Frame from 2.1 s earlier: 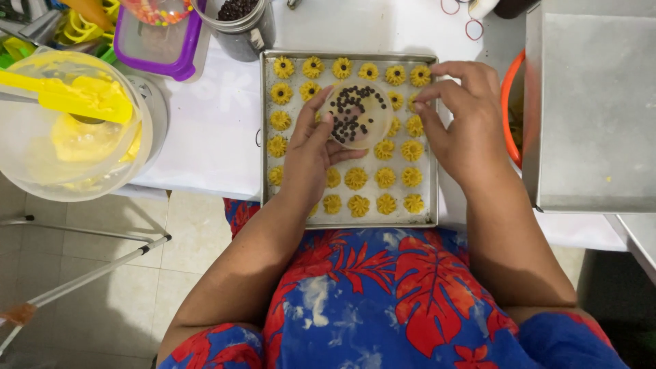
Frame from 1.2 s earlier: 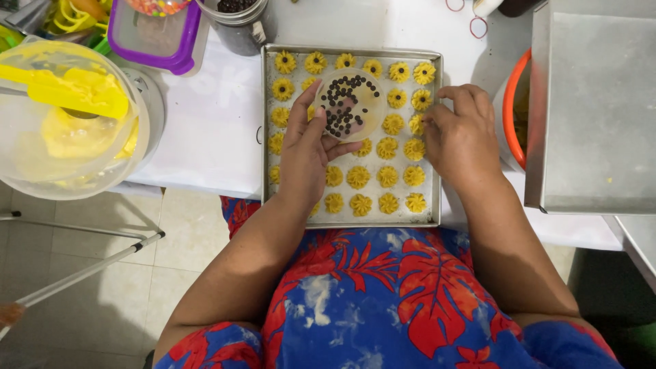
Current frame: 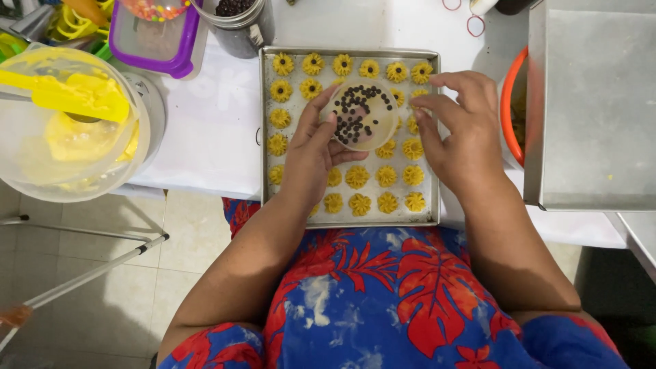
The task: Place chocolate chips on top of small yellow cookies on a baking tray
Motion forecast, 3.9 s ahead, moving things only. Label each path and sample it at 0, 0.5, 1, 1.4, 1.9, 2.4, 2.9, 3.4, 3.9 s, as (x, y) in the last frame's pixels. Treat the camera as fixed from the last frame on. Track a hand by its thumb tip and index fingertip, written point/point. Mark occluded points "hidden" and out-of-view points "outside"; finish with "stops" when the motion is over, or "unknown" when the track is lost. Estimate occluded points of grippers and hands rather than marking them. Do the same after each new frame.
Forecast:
small clear cup of chocolate chips: (363, 115) (367, 123) (367, 123) (353, 109) (339, 100) (340, 101) (338, 101) (278, 79) (268, 89)
chocolate chip: hidden hidden hidden (379, 86) (388, 121) (394, 121) (401, 121) (408, 120) (408, 120)
left hand: (329, 115)/(334, 88) (344, 120)/(348, 91) (346, 120)/(349, 93) (326, 112)/(323, 86) (308, 112)/(307, 84) (307, 111)/(308, 83) (309, 110)/(308, 82) (245, 98)/(243, 68) (234, 103)/(235, 76)
right hand: (424, 111)/(415, 103) (385, 106)/(378, 106) (379, 115)/(377, 111) (406, 84)/(406, 81) (399, 120)/(399, 117) (398, 123)/(397, 122) (411, 128)/(397, 128) (435, 129)/(437, 98) (435, 135)/(438, 108)

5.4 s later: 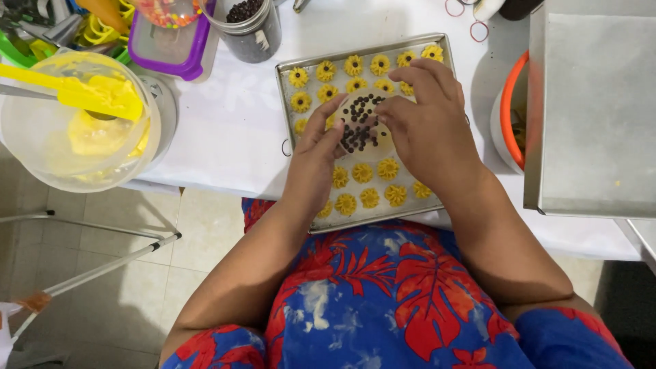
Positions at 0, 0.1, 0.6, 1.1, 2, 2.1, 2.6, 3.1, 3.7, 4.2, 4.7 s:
small clear cup of chocolate chips: (367, 123) (368, 125) (373, 129) (375, 130) (312, 90) (310, 90) (319, 98) (320, 97) (321, 97) (330, 101) (370, 134)
chocolate chip: hidden hidden hidden hidden (410, 95) (399, 103) (392, 108) (386, 113) stops
left hand: (341, 122)/(345, 96) (343, 122)/(348, 97) (352, 127)/(356, 101) (355, 127)/(362, 102) (276, 97)/(278, 68) (276, 97)/(276, 70) (287, 102)/(290, 77) (288, 101)/(291, 75) (289, 102)/(291, 76) (298, 104)/(301, 78) (342, 122)/(353, 103)
right hand: (385, 110)/(381, 110) (387, 110)/(381, 116) (381, 116)/(370, 120) (373, 117)/(376, 122) (414, 97)/(414, 94) (406, 105)/(404, 101) (398, 114)/(396, 111) (405, 115)/(389, 110) (404, 115)/(389, 110) (477, 74)/(471, 55) (397, 115)/(394, 114)

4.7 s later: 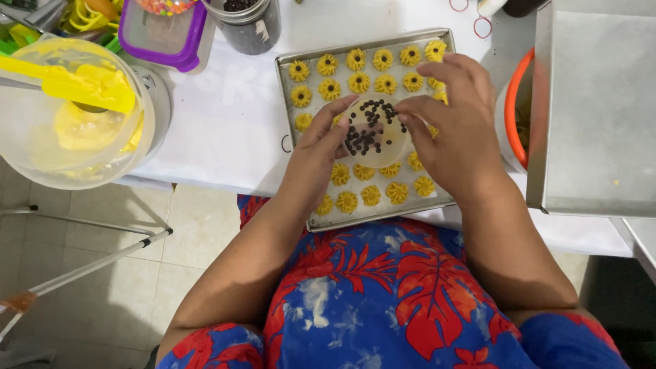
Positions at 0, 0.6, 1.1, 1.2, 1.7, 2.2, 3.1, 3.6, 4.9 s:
small clear cup of chocolate chips: (374, 130) (382, 137) (382, 137) (382, 137) (352, 112) (304, 89) (309, 91) (308, 90) (385, 156)
chocolate chip: hidden hidden hidden hidden (390, 90) (362, 100) (361, 109) stops
left hand: (346, 117)/(357, 97) (359, 125)/(370, 103) (359, 126)/(371, 104) (360, 125)/(371, 103) (320, 108)/(327, 84) (265, 91)/(273, 65) (272, 94)/(279, 68) (269, 93)/(276, 66) (363, 140)/(379, 119)
right hand: (403, 111)/(399, 110) (396, 118)/(392, 119) (396, 115)/(388, 116) (388, 115)/(383, 118) (398, 86)/(396, 87) (369, 100)/(365, 96) (383, 103)/(369, 100) (407, 71)/(397, 63) (402, 134)/(398, 131)

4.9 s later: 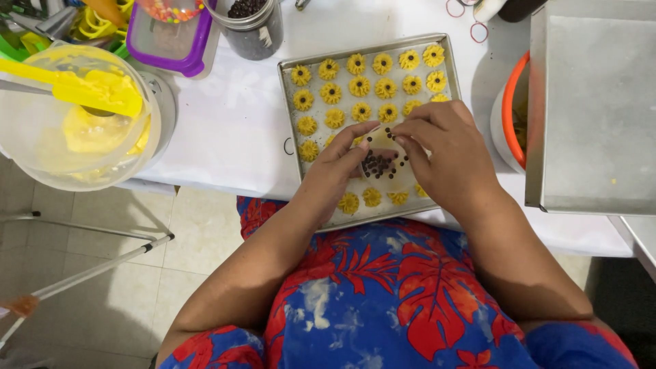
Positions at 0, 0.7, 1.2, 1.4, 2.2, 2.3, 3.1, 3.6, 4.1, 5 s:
small clear cup of chocolate chips: (384, 157) (376, 155) (317, 99) (286, 90) (293, 94) (293, 95) (292, 94) (348, 117) (368, 129) (351, 118)
chocolate chip: hidden hidden (380, 89) (349, 106) hidden hidden (332, 115) stops
left hand: (362, 141)/(378, 120) (358, 141)/(373, 122) (277, 101)/(289, 76) (248, 96)/(253, 67) (253, 101)/(262, 73) (254, 102)/(261, 73) (253, 100)/(260, 72) (313, 110)/(322, 87) (343, 122)/(352, 97) (319, 115)/(324, 91)
right hand: (401, 135)/(397, 132) (374, 142)/(376, 141) (385, 88)/(386, 87) (350, 107)/(353, 109) (335, 115)/(332, 107) (338, 109)/(338, 101) (359, 85)/(347, 83) (387, 90)/(381, 83) (376, 104)/(376, 107) (367, 94)/(370, 91)

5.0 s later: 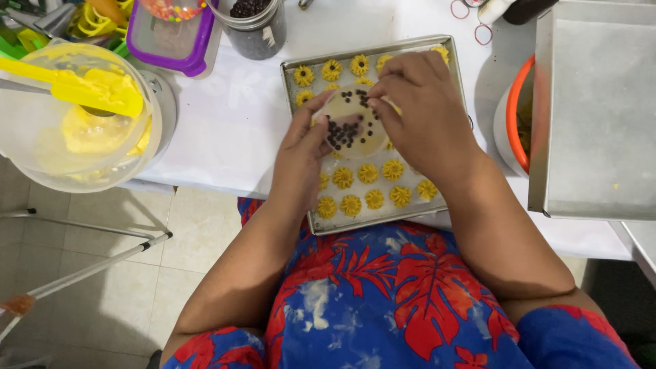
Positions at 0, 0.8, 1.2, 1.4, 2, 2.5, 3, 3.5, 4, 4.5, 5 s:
small clear cup of chocolate chips: (356, 121) (326, 74) (331, 47) (321, 48) (282, 87) (279, 85) (278, 84) (281, 84) (291, 91) (293, 92) (277, 81)
chocolate chip: (368, 99) (403, 133) (406, 108) (419, 97) (360, 71) (323, 66) (321, 71) stops
left hand: (324, 118)/(329, 93) (290, 76)/(297, 55) (293, 48)/(298, 28) (283, 54)/(288, 30) (246, 89)/(250, 66) (247, 84)/(251, 64) (246, 84)/(251, 64) (247, 83)/(253, 62) (262, 82)/(268, 62) (264, 84)/(272, 62) (244, 82)/(247, 61)
right hand: (373, 97)/(376, 94) (404, 140)/(404, 134) (408, 113)/(410, 110) (421, 105)/(422, 99) (363, 75)/(364, 74) (322, 68)/(325, 63) (323, 75)/(324, 69) (334, 69)/(322, 63) (306, 82)/(302, 79) (306, 86)/(305, 83) (328, 60)/(326, 56)

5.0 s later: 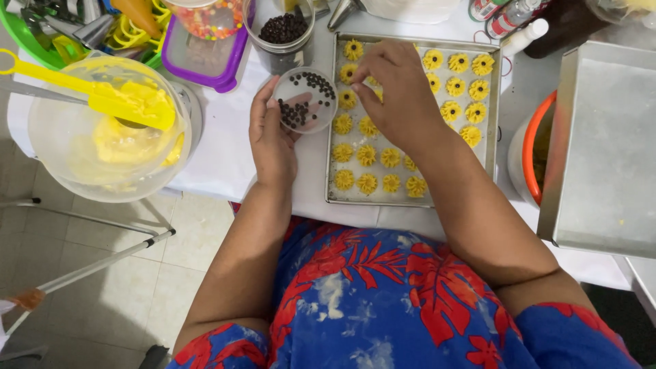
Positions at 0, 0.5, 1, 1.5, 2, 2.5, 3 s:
chocolate chip: (352, 84) (345, 117) (347, 114) (347, 115) stops
right hand: (358, 86)/(358, 83) (349, 120)/(350, 116) (351, 116)/(351, 113) (351, 117)/(351, 114) (350, 114)/(349, 113) (350, 117)/(348, 115) (348, 120)/(347, 117)

